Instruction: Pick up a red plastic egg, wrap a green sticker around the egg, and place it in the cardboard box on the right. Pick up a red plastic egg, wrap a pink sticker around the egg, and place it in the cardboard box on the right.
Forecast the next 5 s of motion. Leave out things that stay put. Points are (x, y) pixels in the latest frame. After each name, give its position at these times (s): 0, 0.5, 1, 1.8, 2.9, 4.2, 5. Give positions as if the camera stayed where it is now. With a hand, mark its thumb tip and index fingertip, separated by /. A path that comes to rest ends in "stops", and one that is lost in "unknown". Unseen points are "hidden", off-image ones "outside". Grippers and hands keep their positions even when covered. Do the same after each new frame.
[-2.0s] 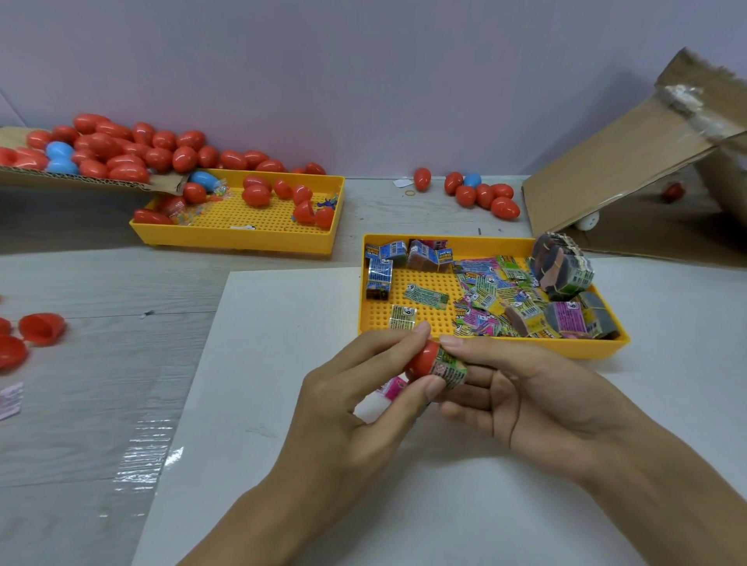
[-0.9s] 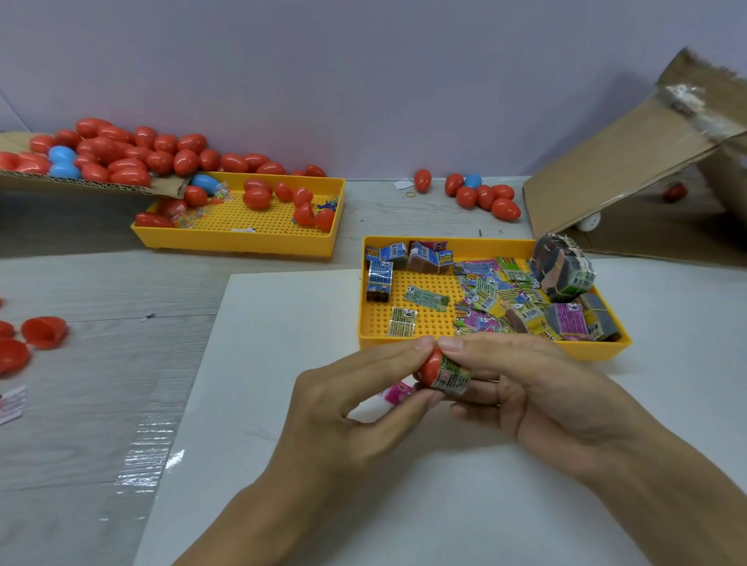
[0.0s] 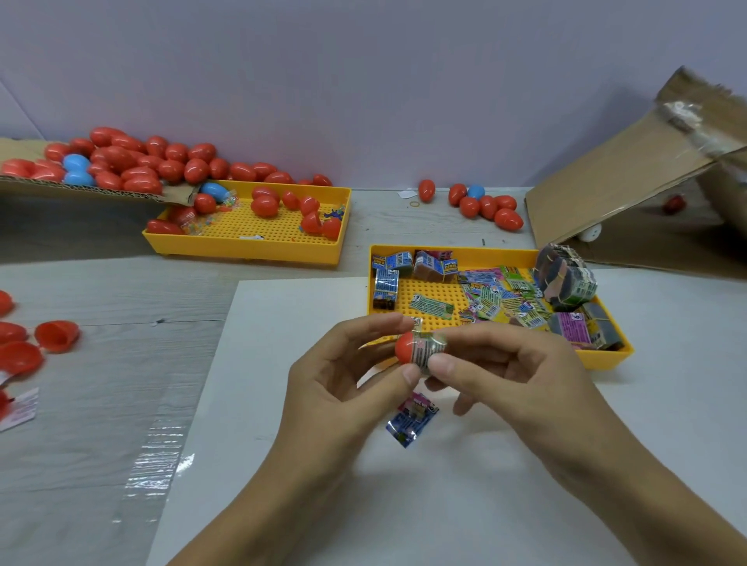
red plastic egg: (265, 207) (265, 207) (265, 207) (265, 207) (312, 227) (421, 353) (414, 352)
left hand: (419, 374)/(408, 321) (413, 358)/(407, 329) (404, 348)/(411, 359) (403, 350)/(405, 374) (313, 234)/(310, 204) (408, 362)/(412, 342) (399, 350)/(408, 337)
right hand: (441, 369)/(426, 339) (425, 383)/(422, 337) unknown

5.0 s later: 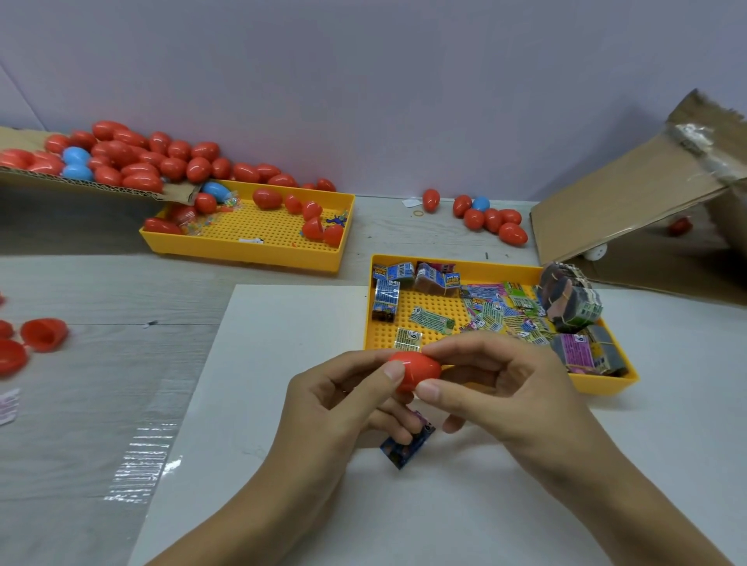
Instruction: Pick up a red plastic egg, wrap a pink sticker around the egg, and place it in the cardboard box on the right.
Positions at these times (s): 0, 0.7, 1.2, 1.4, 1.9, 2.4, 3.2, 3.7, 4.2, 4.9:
red plastic egg: (413, 371) (370, 357) (358, 367) (371, 392) (374, 391) (395, 406) (371, 403) (351, 408) (352, 410) (353, 399)
pink sticker sleeve: (412, 420) (412, 423) (420, 384) (438, 364) (401, 353) (411, 361) (419, 379) (398, 390) (402, 384) (407, 391)
left hand: (398, 369)/(408, 354) (342, 340)/(378, 358) (347, 358)/(365, 342) (361, 383)/(397, 391) (391, 363)/(408, 390) (404, 368)/(429, 406) (422, 395)/(434, 391) (411, 395)/(401, 400) (413, 386)/(401, 396) (391, 379)/(397, 396)
right hand: (426, 399)/(419, 357) (405, 445)/(387, 406) (438, 385)/(421, 383) (460, 360)/(477, 399) (437, 361)/(415, 352) (415, 389)/(393, 342) (441, 371)/(424, 389) (403, 403)/(400, 356) (412, 400)/(396, 361) (415, 390)/(402, 373)

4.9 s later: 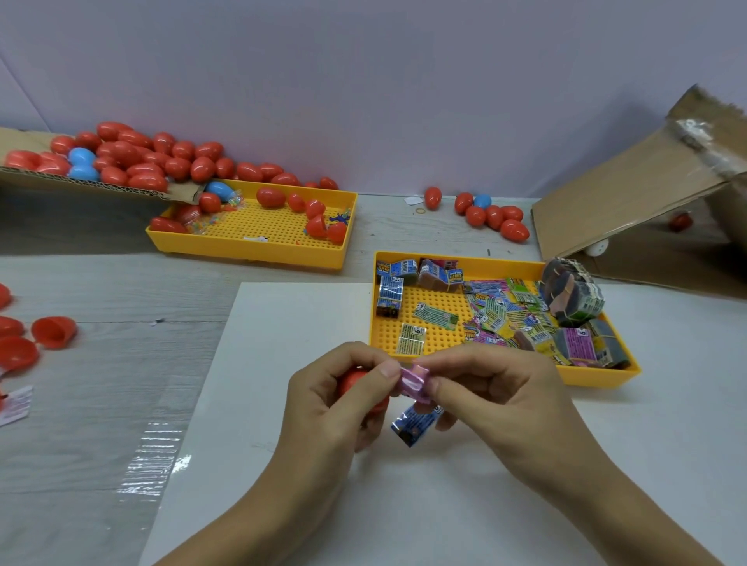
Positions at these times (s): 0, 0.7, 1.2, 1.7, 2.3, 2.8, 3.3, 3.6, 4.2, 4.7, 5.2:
red plastic egg: (362, 390) (372, 408) (388, 377) (397, 374) (399, 368) (413, 369) (399, 358) (397, 360) (401, 370) stops
pink sticker sleeve: (413, 383) (431, 396) (435, 383) (428, 380) (432, 378) (443, 377) (430, 367) (428, 364) (433, 367) (436, 370) (437, 362)
left hand: (398, 372)/(404, 388) (419, 396)/(421, 413) (410, 390)/(414, 358) (411, 387)/(425, 328) (415, 386)/(402, 343) (419, 387)/(409, 326) (405, 378)/(397, 327) (408, 380)/(399, 337) (419, 385)/(406, 344) stops
right hand: (421, 383)/(408, 366) (431, 382)/(417, 373) (439, 375)/(422, 364) (440, 371)/(420, 349) (446, 376)/(424, 360) (456, 370)/(422, 347) (446, 346)/(440, 369) (433, 370)/(415, 376) (438, 371)/(431, 380) (449, 369)/(427, 376) (446, 377)/(430, 375)

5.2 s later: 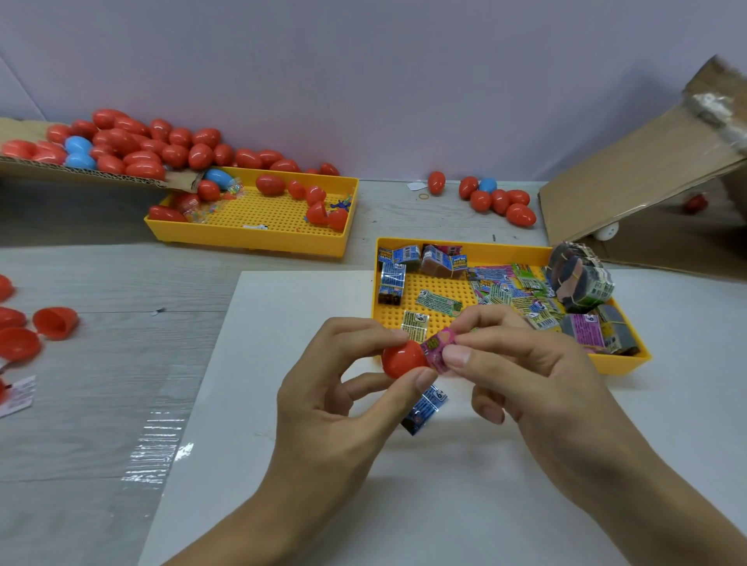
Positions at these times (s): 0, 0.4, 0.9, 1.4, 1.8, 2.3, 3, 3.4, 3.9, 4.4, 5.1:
red plastic egg: (404, 359) (401, 360) (400, 360) (427, 374) (424, 373) (423, 365) (449, 376) (448, 378) (436, 377) (426, 348) outside
pink sticker sleeve: (439, 349) (431, 349) (434, 360) (461, 384) (456, 386) (448, 380) (456, 379) (453, 380) (436, 377) (427, 348) outside
left hand: (424, 374)/(411, 334) (423, 376)/(407, 337) (417, 382)/(408, 335) (437, 389)/(422, 333) (428, 390)/(411, 336) (425, 382)/(411, 322) (434, 384)/(437, 327) (446, 401)/(444, 326) (420, 364)/(427, 347) (412, 373)/(408, 322) (404, 381)/(405, 360)
right hand: (449, 365)/(432, 363) (429, 402)/(426, 361) (442, 342)/(431, 373) (445, 358)/(452, 349) (440, 357)/(430, 369) (441, 357)/(407, 369) (454, 352)/(418, 353) (453, 355)/(417, 367) (408, 405)/(435, 310) (433, 378)/(432, 331) outside

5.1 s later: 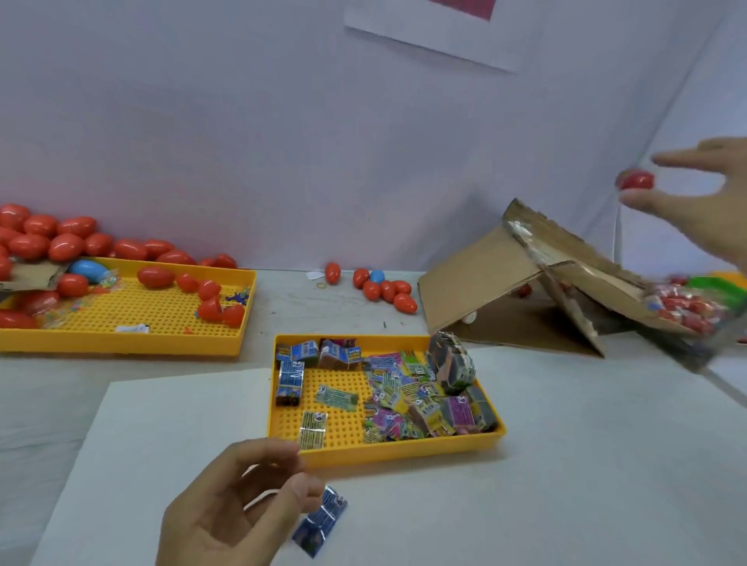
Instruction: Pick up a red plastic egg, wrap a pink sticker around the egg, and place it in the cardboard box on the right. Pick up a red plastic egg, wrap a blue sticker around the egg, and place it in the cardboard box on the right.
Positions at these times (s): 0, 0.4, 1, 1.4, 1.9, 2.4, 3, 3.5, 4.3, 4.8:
red plastic egg: (333, 273) (333, 273) (333, 273) (339, 271) (333, 384) (331, 456) (324, 467) (325, 461) (261, 455) (299, 484)
blue sticker sleeve: (320, 520) (320, 520) (320, 520) (320, 520) (320, 520) (320, 520) (320, 520) (320, 520) (318, 535) (329, 469)
left hand: (303, 496)/(303, 475) (294, 485)/(298, 483) (333, 268)/(331, 245) (330, 270)/(335, 270) (324, 391)/(322, 343) (349, 468)/(313, 441) (307, 450)/(313, 457) (309, 465)/(311, 433) (274, 452)/(275, 434) (345, 477)/(341, 453)
right hand: (650, 164)/(666, 133) (384, 388)/(381, 428) (322, 474)/(338, 523) (323, 463)/(342, 499) (346, 439)/(344, 491) (350, 440)/(347, 501) (344, 458)/(346, 490) (350, 466)/(337, 444) (316, 545)/(304, 519) (337, 492)/(330, 516)

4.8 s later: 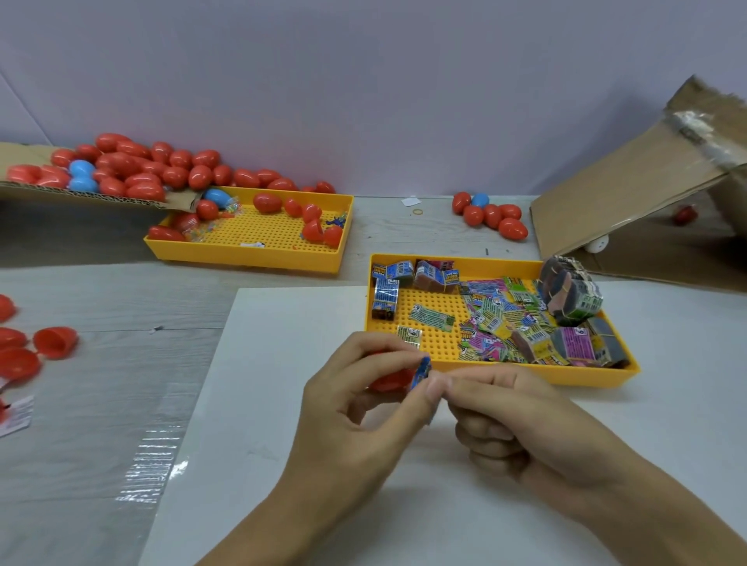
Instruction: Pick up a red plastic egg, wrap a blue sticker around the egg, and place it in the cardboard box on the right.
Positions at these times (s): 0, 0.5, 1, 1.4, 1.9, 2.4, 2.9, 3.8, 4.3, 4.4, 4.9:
red plastic egg: (391, 378) (377, 378) (386, 376) (374, 372) (379, 379) (383, 386) (383, 388) (398, 371) (403, 364) stops
blue sticker sleeve: (421, 372) (425, 338) (442, 363) (442, 391) (433, 394) (437, 391) (435, 384) (437, 373) (436, 377) stops
left hand: (437, 380)/(434, 359) (419, 370)/(419, 364) (425, 391)/(426, 389) (414, 365)/(420, 359) (421, 379)/(427, 390) (423, 379)/(429, 397) (424, 383)/(426, 401) (423, 387)/(421, 352) (420, 386)/(420, 325) (417, 385)/(417, 324) (422, 385)/(414, 318)
right hand: (429, 392)/(421, 418) (469, 338)/(421, 346) (423, 397)/(423, 384) (428, 383)/(433, 419) (432, 405)/(425, 411) (441, 377)/(428, 349) (440, 382)/(462, 366) (456, 371)/(440, 359) (448, 375)/(435, 359) (449, 373)/(436, 361) (453, 375)/(442, 372)

